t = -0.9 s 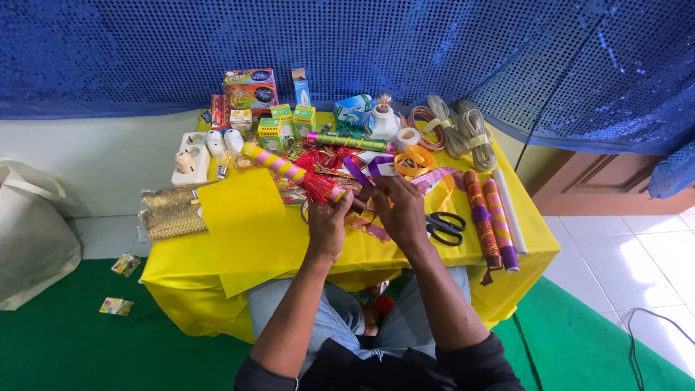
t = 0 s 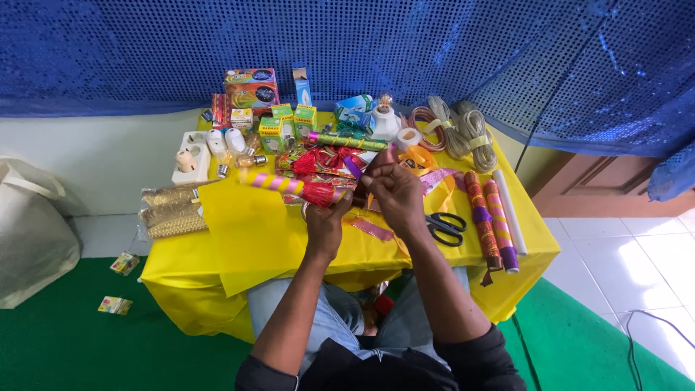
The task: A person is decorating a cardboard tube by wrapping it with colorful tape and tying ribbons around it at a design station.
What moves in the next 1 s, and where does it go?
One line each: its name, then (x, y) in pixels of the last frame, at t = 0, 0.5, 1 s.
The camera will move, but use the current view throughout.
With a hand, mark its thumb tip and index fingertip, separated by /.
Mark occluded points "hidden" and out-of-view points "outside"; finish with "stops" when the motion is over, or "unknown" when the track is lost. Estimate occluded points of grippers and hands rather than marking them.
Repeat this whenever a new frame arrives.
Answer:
dark maroon ribbon: (380, 165) (357, 208) (356, 235)
right hand: (366, 179)/(370, 176) (350, 211)/(352, 219) (354, 219)/(350, 218)

